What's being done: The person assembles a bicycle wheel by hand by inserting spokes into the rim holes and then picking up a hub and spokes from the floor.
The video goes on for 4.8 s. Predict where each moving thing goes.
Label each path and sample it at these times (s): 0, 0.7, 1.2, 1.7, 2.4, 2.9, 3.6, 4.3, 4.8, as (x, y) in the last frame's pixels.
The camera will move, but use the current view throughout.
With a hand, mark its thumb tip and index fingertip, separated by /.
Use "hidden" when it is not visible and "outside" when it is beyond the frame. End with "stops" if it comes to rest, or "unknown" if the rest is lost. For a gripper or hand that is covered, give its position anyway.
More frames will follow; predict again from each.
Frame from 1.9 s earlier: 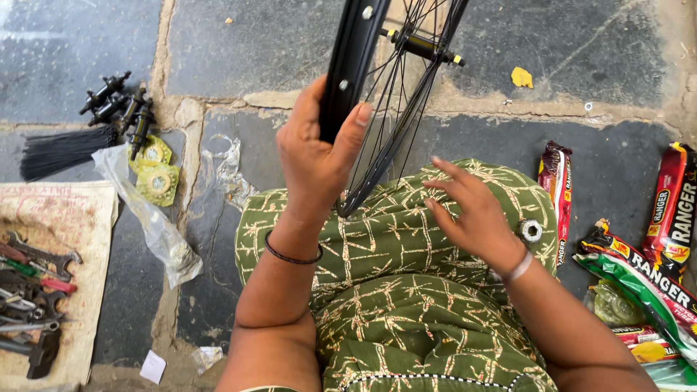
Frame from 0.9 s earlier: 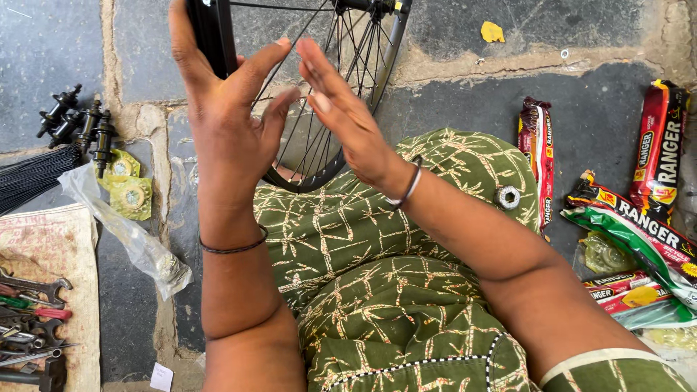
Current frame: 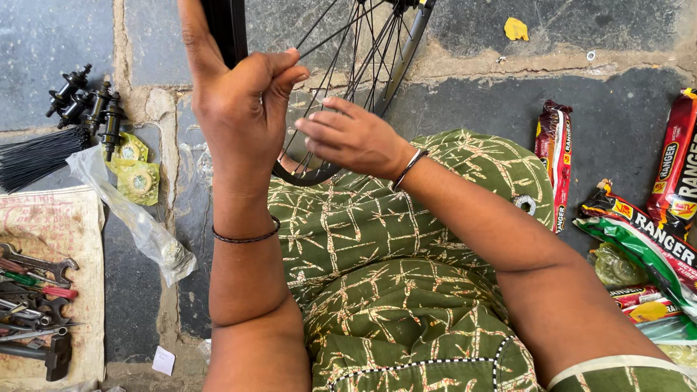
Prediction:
black spoked bicycle wheel: (348, 22) (343, 14) (339, 7) (327, 12) (313, 13) (312, 14) (342, 10) (363, 11) (375, 10)
left hand: (305, 63)/(284, 61) (306, 66)/(288, 61) (277, 85)/(259, 37) (277, 78)/(275, 41) (283, 84)/(287, 45) (290, 90)/(296, 49) (308, 93)/(315, 55) (305, 106)/(312, 75) (258, 174)/(264, 146)
right hand: (326, 148)/(313, 141) (323, 85)/(316, 80) (325, 46)/(322, 47) (314, 50)/(315, 48) (306, 59)/(310, 52) (327, 64)/(325, 43) (346, 100)/(335, 100) (438, 80)/(434, 70) (498, 77)/(505, 52)

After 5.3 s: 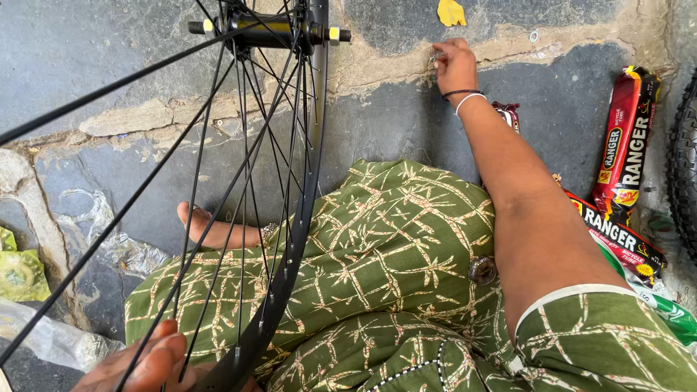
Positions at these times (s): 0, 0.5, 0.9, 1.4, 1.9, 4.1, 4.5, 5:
black spoked bicycle wheel: (251, 60) (256, 67) (247, 72) (229, 162) (262, 130) hidden hidden hidden
small silver spoke nipple: (433, 58) (449, 45) (464, 33) (481, 152) (274, 254) hidden hidden hidden
left hand: (138, 357)/(151, 310) (162, 364)/(174, 322) (141, 351)/(173, 313) (233, 279)/(235, 233) (282, 216)/(275, 173) unknown
right hand: (439, 63)/(432, 50) (442, 65)/(434, 62) (473, 42)/(468, 37) (484, 174)/(475, 151) (283, 314)/(251, 300) unknown

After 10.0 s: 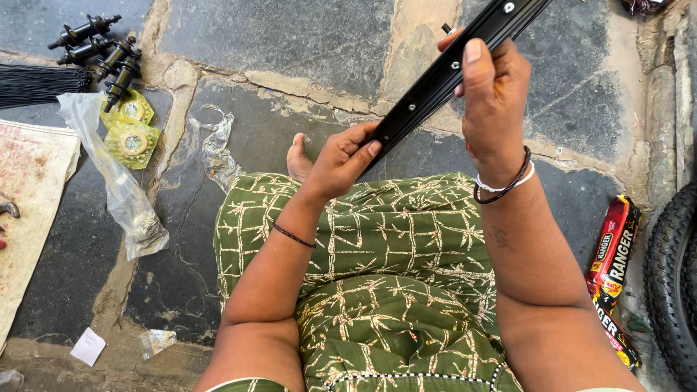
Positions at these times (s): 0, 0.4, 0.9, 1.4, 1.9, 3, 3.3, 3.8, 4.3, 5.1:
black spoked bicycle wheel: (468, 54) (470, 56) (481, 60) (456, 63) (467, 68) (463, 75) (460, 69) (452, 70) stops
left hand: (379, 147)/(389, 124) (385, 146)/(395, 130) (399, 149)/(406, 133) (409, 143)/(416, 121) (425, 139)/(435, 117) (426, 138)/(439, 119) (426, 136)/(435, 127) (422, 150)/(425, 134) (417, 151)/(417, 132) (416, 140)/(425, 136)
right hand: (476, 45)/(453, 49) (489, 41)/(460, 49) (432, 177)/(426, 165) (452, 211)/(447, 214) (484, 176)/(473, 167) (437, 147)/(426, 139) (432, 139)/(425, 127) (402, 148)/(409, 137) (395, 152)/(401, 144) (414, 141)/(412, 129)

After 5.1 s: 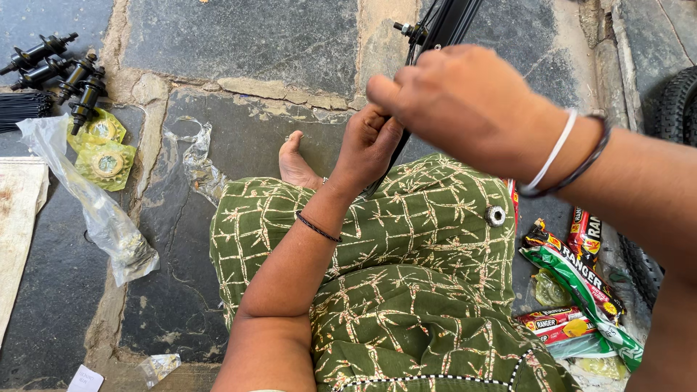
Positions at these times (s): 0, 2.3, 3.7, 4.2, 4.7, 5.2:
black spoked bicycle wheel: (433, 41) (432, 27) (429, 29) (414, 40) (436, 52) (445, 49)
small silver spoke nipple: hidden hidden hidden (343, 95) (358, 108) (366, 109)
left hand: (404, 115)/(412, 111) (361, 105)/(366, 95) (361, 105)/(360, 96) (355, 114)/(337, 95) (349, 115)/(342, 109) (360, 116)/(351, 109)

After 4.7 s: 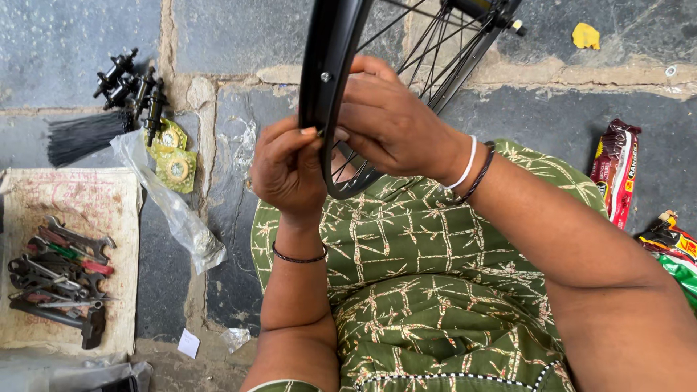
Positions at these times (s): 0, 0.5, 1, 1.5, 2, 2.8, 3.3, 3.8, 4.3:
black spoked bicycle wheel: (419, 33) (426, 31) (430, 31) (435, 36) (435, 35) (438, 30) (443, 29) outside (437, 15)
left hand: (318, 136)/(308, 132) (326, 140)/(314, 134) (322, 145)/(315, 133) (331, 142)/(322, 138) (321, 150)/(312, 138) (311, 163)/(299, 144) (310, 151)/(298, 144) (350, 188)/(302, 155) (375, 165)/(354, 142)
right hand: (334, 132)/(314, 115) (330, 136)/(329, 123) (341, 134)/(333, 120) (346, 139)/(338, 113) (336, 139)/(340, 131) (332, 136)/(344, 133) (343, 146)/(338, 135) (339, 144)/(346, 130) (365, 121)/(353, 108)

